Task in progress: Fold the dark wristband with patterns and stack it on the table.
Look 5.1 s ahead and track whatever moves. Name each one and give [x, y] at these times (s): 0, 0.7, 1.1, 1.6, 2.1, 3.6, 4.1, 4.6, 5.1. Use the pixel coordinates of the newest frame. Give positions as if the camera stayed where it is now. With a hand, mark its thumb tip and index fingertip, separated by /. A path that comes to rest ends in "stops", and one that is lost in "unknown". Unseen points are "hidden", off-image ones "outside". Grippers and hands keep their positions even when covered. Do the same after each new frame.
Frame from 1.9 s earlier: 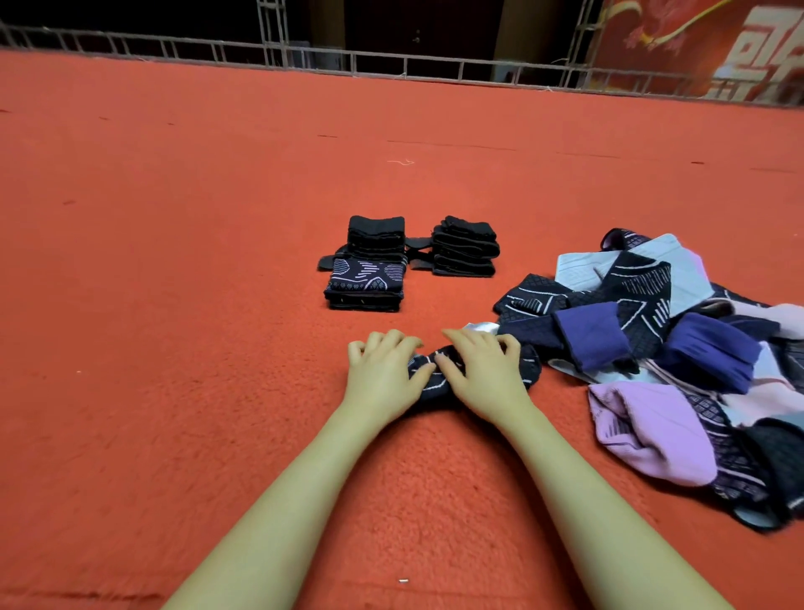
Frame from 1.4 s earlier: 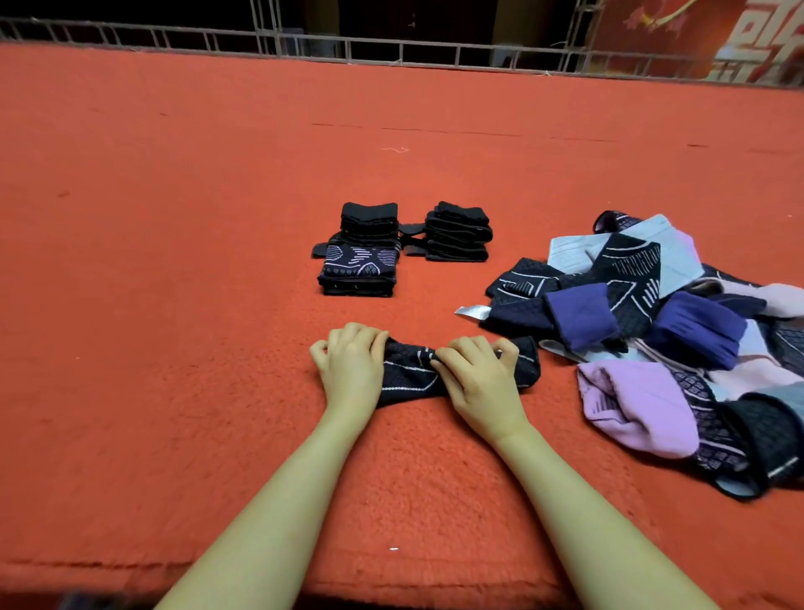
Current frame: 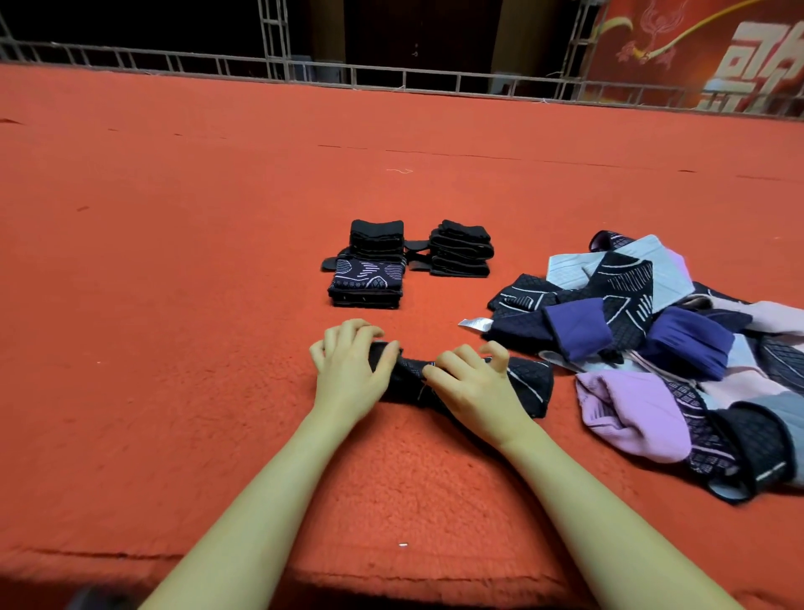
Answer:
black wristband with white patterns: [440, 381] [438, 389] [433, 350] [430, 350] [426, 359] [392, 365] [390, 364] [401, 361] [426, 358]
left hand: [396, 344]/[384, 341] [371, 355]/[363, 362] [357, 318]/[350, 329] [433, 370]/[417, 335] [430, 373]/[421, 371] [366, 365]/[333, 334] [357, 378]/[350, 337] [391, 338]/[377, 307] [416, 351]/[415, 328]
right hand: [444, 362]/[435, 371] [447, 364]/[459, 346] [455, 322]/[462, 323] [495, 363]/[518, 350] [489, 364]/[515, 363] [392, 377]/[406, 342] [402, 366]/[396, 340] [412, 364]/[413, 333] [440, 344]/[446, 362]

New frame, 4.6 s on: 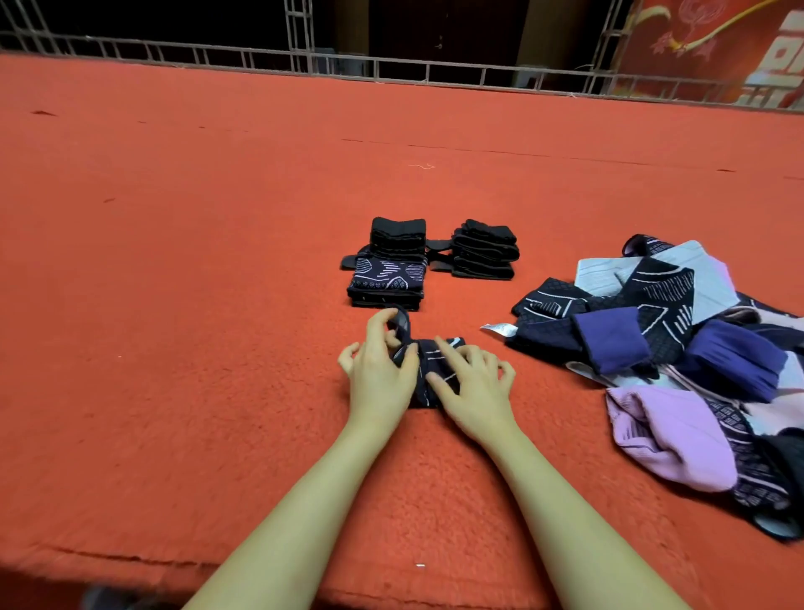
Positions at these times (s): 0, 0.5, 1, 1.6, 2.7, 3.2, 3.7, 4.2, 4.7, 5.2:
black wristband with white patterns: [422, 369] [447, 366] [446, 363] [449, 367] [440, 362] [412, 310] [390, 269] stops
left hand: [412, 345]/[399, 312] [437, 357]/[437, 333] [435, 361]/[439, 329] [444, 365]/[452, 339] [425, 377]/[424, 368] unknown
right hand: [433, 372]/[434, 338] [464, 352]/[469, 371] [467, 374]/[475, 375] [466, 369]/[476, 371] [458, 374]/[454, 359] unknown

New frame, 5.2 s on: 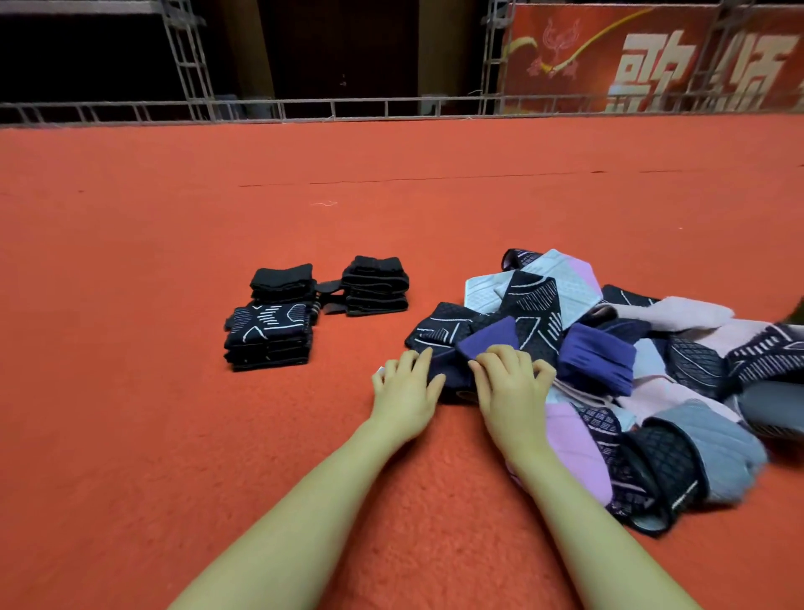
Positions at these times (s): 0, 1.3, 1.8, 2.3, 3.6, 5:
navy wristband with purple patterns: [462, 362] [319, 446] [339, 430] [304, 404] [324, 410] [316, 397]
left hand: [440, 372]/[429, 342] [292, 420]/[288, 417] [297, 421]/[294, 420] [279, 391]/[269, 378] [292, 402]/[303, 403] [298, 356]/[288, 372]
right hand: [478, 360]/[479, 366] [314, 412]/[322, 403] [386, 369]/[389, 386] [364, 386]/[369, 368] [374, 388]/[375, 387] [365, 366]/[365, 366]

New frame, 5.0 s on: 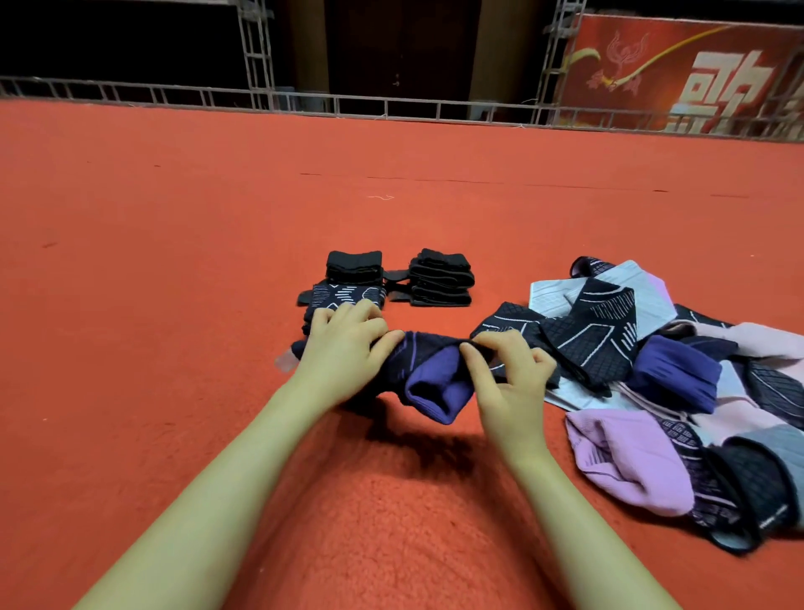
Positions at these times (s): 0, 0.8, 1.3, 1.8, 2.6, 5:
navy wristband with purple patterns: [412, 369] [402, 372] [403, 362] [409, 366] [392, 404] [408, 404]
left hand: [396, 329]/[378, 345] [409, 399]/[408, 379] [412, 378]/[411, 368] [411, 372]/[410, 374] [372, 392]/[360, 388] [401, 403]/[384, 369]
right hand: [466, 345]/[466, 345] [422, 391]/[452, 361] [431, 386]/[445, 364] [463, 356]/[457, 354] [466, 381]/[471, 376] [472, 389]/[476, 373]

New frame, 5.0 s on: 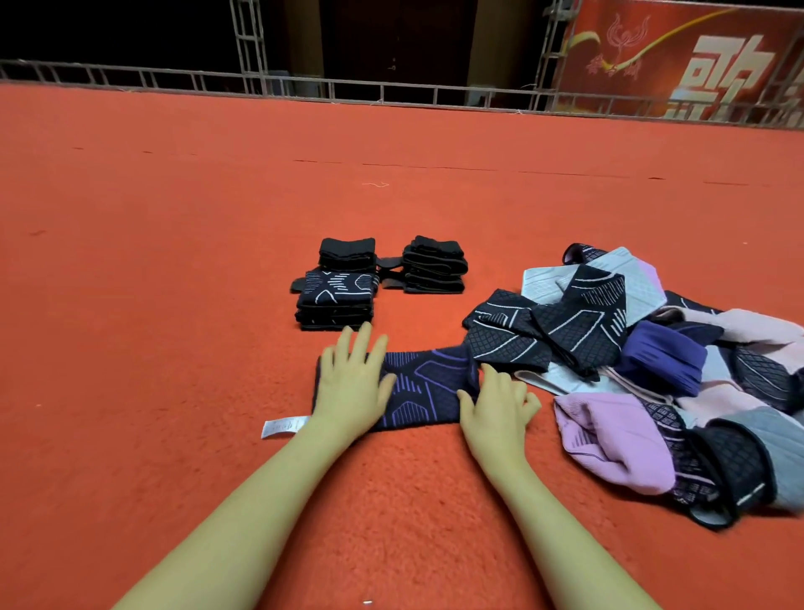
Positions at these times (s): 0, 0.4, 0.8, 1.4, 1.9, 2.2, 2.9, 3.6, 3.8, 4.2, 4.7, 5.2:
navy wristband with purple patterns: [400, 390] [397, 391] [392, 390] [367, 390] [368, 389] [392, 386] [406, 382] [403, 356] [405, 379] [408, 393] [419, 330] [424, 309]
left hand: [392, 388]/[376, 356] [448, 409]/[455, 377] [424, 402]/[426, 368] [340, 412]/[303, 404] [335, 409]/[337, 357] [388, 363]/[382, 325] [400, 393]/[409, 359] [386, 343]/[390, 323] [393, 381]/[391, 373] [390, 413]/[389, 400] [403, 323]/[401, 313] [405, 314]/[399, 315]
right hand: [462, 374]/[466, 359] [471, 384]/[478, 368] [458, 390]/[462, 390] [372, 393]/[380, 397] [384, 405]/[391, 381] [408, 381]/[402, 360] [425, 391]/[437, 385] [430, 358]/[426, 341] [421, 382]/[425, 371] [422, 418]/[420, 405] [442, 328]/[432, 315] [433, 301]/[441, 316]

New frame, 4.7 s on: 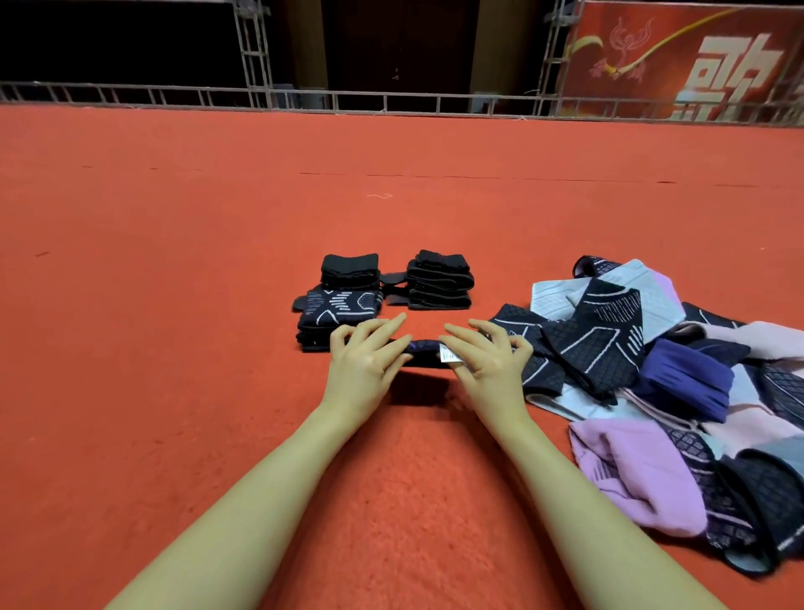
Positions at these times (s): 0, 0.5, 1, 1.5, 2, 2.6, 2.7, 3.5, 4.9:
navy wristband with purple patterns: [425, 353] [430, 327] [424, 326] stops
black wristband with white patterns: [540, 371] [540, 371] [540, 371] [540, 371] [540, 371] [509, 367] [505, 372] [399, 423] [435, 414]
left hand: [407, 347]/[406, 336] [411, 333]/[404, 334] [415, 329]/[405, 332] [420, 349]/[407, 348] [433, 350]/[430, 317] [485, 389]/[486, 360] [493, 382]/[488, 356] [336, 423]/[347, 414] [418, 423]/[403, 391]
right hand: [449, 352]/[439, 337] [439, 321]/[448, 335] [435, 338]/[440, 335] [436, 332]/[436, 330] [454, 347]/[453, 332] [508, 381]/[519, 392] [512, 366]/[515, 380] [417, 418]/[426, 396] [483, 428]/[515, 416]

